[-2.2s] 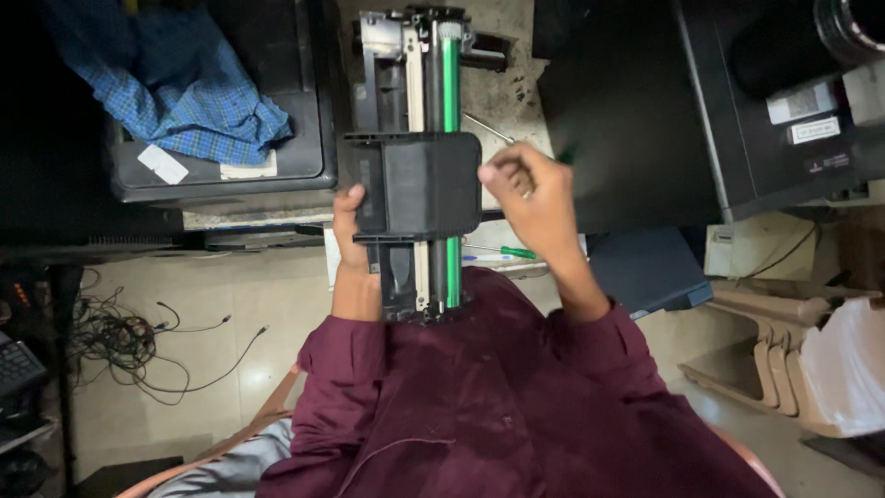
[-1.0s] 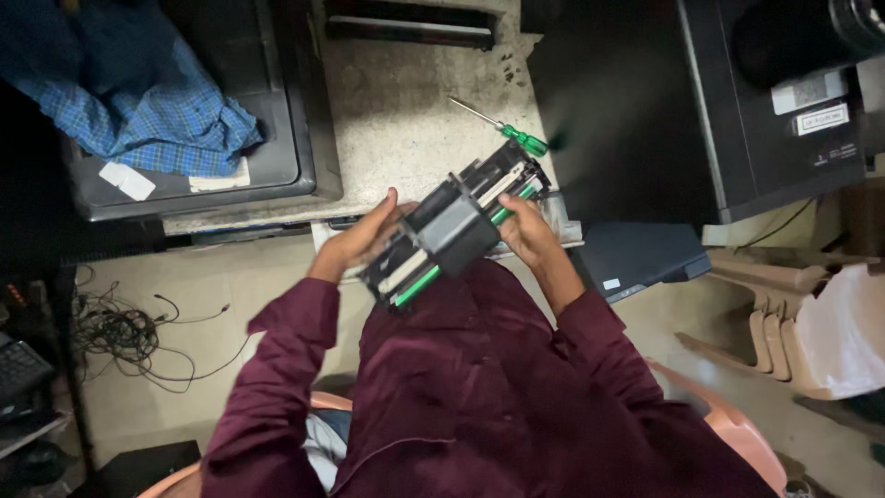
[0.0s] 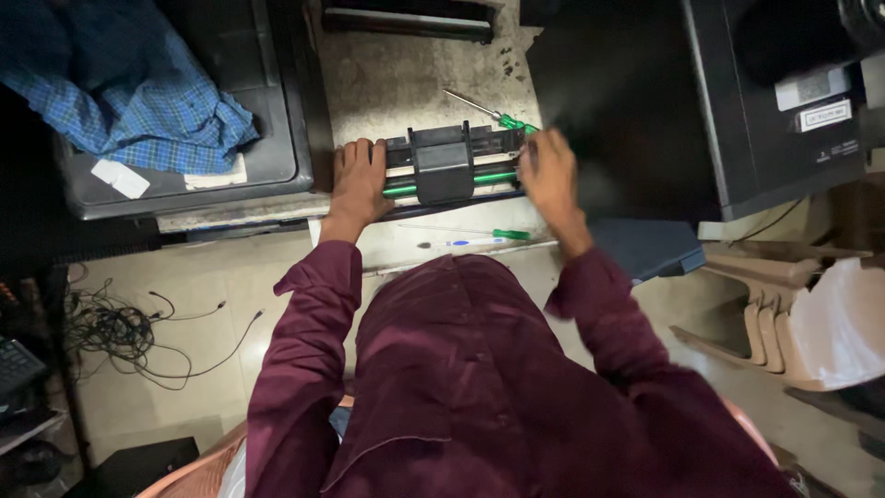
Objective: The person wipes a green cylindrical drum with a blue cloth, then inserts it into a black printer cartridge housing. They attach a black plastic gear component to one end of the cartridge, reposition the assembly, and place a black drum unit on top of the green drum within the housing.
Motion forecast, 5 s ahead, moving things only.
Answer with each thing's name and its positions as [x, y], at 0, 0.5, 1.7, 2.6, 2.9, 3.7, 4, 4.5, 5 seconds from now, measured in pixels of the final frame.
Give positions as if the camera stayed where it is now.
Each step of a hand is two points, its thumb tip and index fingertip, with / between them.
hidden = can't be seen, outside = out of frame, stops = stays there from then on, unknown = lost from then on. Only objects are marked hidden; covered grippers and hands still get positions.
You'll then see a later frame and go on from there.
black printer cartridge with green drum: [442, 166] [442, 168] [437, 169] [435, 169] [437, 170] [436, 164] [433, 172] [425, 163] [424, 162]
green-handled screwdriver: [496, 116] [508, 104] [463, 224] [455, 224] stops
long black plastic cartridge section: [408, 21] [408, 21] [408, 21] [408, 21] [408, 21] [408, 21] [408, 21] [388, 19] outside
left hand: [392, 203]/[380, 140] [401, 207]/[383, 142] [398, 207]/[379, 143] [395, 206]/[377, 143] [396, 208]/[378, 145] [398, 209]/[382, 146] [396, 207]/[381, 144] [393, 199]/[372, 132] [412, 175]/[374, 118]
right hand: [526, 153]/[529, 143] [535, 136]/[530, 117] [495, 229]/[482, 218] [477, 186]/[471, 198] [467, 190]/[454, 209] [480, 84]/[474, 85] [475, 61]/[473, 49] [482, 50]/[465, 5] [469, 34]/outside

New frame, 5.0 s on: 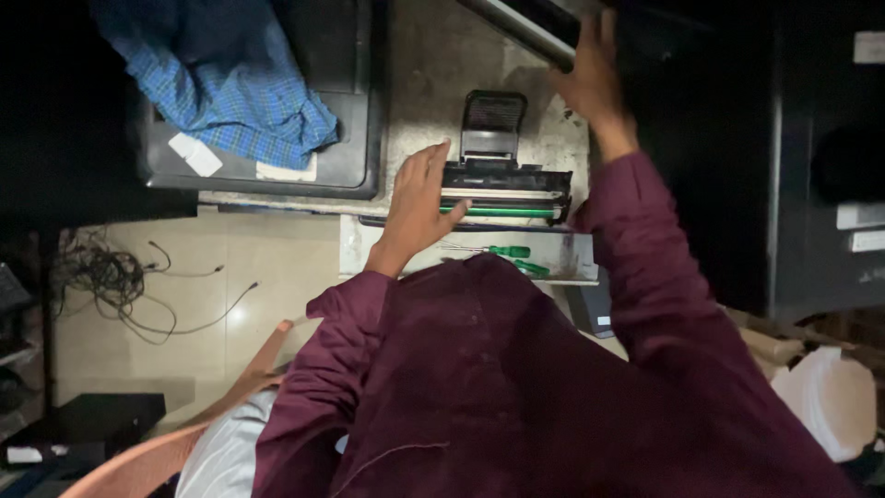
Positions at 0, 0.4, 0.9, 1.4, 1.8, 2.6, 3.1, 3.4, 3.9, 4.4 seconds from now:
long black plastic cartridge section: [523, 22] [500, 184] [506, 237] [502, 243] [500, 249] [508, 254] [512, 251] [538, 256] [474, 269] [465, 256]
left hand: [465, 205]/[444, 141] [497, 211]/[477, 170] [512, 241]/[504, 213] [510, 242]/[501, 215] [514, 245]/[497, 213] [504, 234]/[499, 210] [501, 233]/[494, 197] [524, 238]/[517, 182] [490, 242]/[515, 204] [489, 216]/[503, 180]
right hand: [550, 72]/[573, 14] [547, 224]/[568, 177] [539, 280]/[541, 235] [534, 285]/[538, 239] [542, 291]/[533, 253] [566, 263]/[543, 261] [553, 270]/[537, 249] [523, 266]/[535, 240] [528, 251]/[534, 199] [525, 236]/[518, 187]

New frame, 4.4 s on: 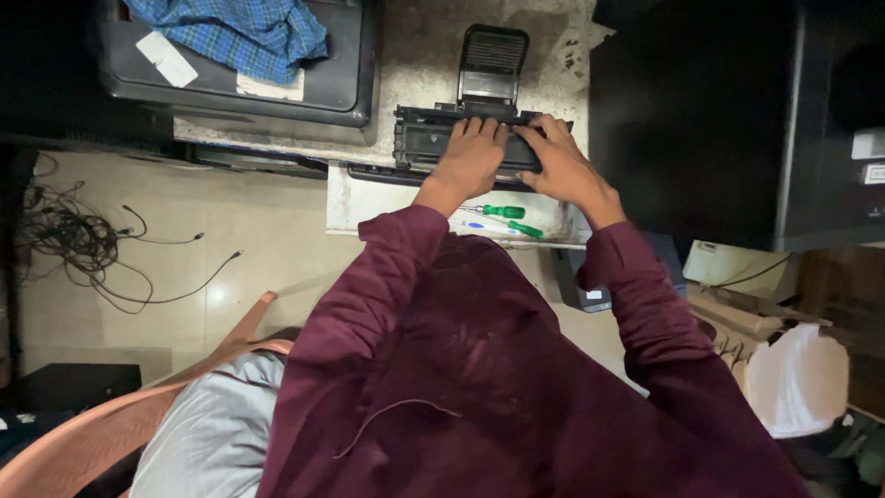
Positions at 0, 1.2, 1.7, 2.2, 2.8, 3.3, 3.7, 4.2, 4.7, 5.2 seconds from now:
black printer cartridge with green drum: [481, 125] [481, 125] [481, 125] [481, 125] [481, 125] [481, 125] [481, 125] [493, 118] [506, 158] [501, 172]
long black plastic cartridge section: [481, 152] [479, 147] [480, 146] [478, 146] [485, 146] [478, 149] [480, 150] [476, 150] [504, 144] [537, 153]
left hand: [486, 162]/[501, 124] [477, 160]/[502, 124] [484, 168]/[502, 124] [480, 153]/[498, 120] [482, 161]/[489, 123] [406, 151]/[405, 141] [417, 186]/[432, 183] [450, 146]/[454, 137] [486, 199]/[484, 174] [523, 213]/[514, 186]
right hand: [522, 180]/[517, 128] [519, 177]/[519, 124] [520, 177]/[519, 123] [521, 155]/[522, 119] [494, 177]/[500, 126] [497, 173]/[496, 129] [500, 172]/[500, 128] [493, 173]/[495, 129] [532, 206]/[536, 164] [565, 213]/[554, 161]

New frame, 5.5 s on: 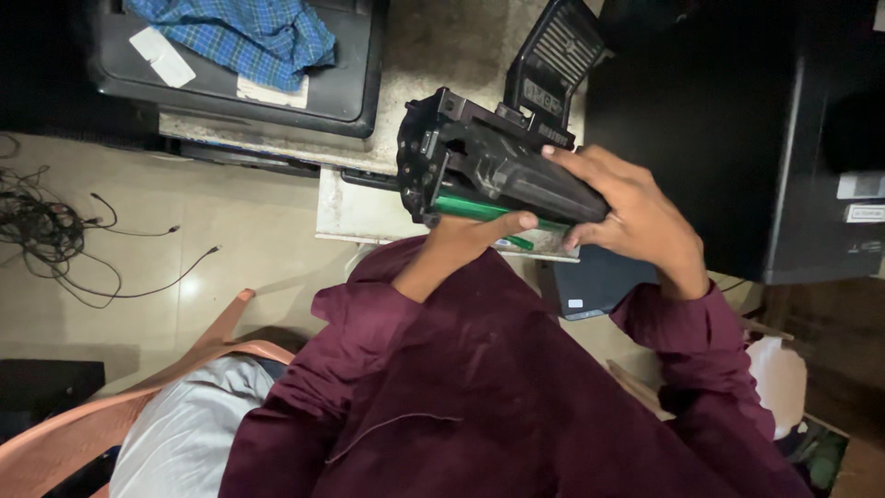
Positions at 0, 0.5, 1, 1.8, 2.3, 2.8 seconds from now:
black printer cartridge with green drum: [487, 169] [481, 169] [478, 168] [533, 159] stops
long black plastic cartridge section: [528, 174] [524, 179] [515, 174] [524, 120] [518, 101] [517, 89]
left hand: [525, 221]/[518, 191] [531, 229]/[523, 200] [527, 219]/[516, 187] [467, 153]/[488, 124] [471, 143]/[486, 114] [471, 151]/[492, 133]
right hand: [557, 255]/[549, 152] [557, 254]/[555, 152] [553, 245]/[551, 146] [545, 186]/[552, 99] [543, 170]/[574, 92] [555, 162]/[571, 64]

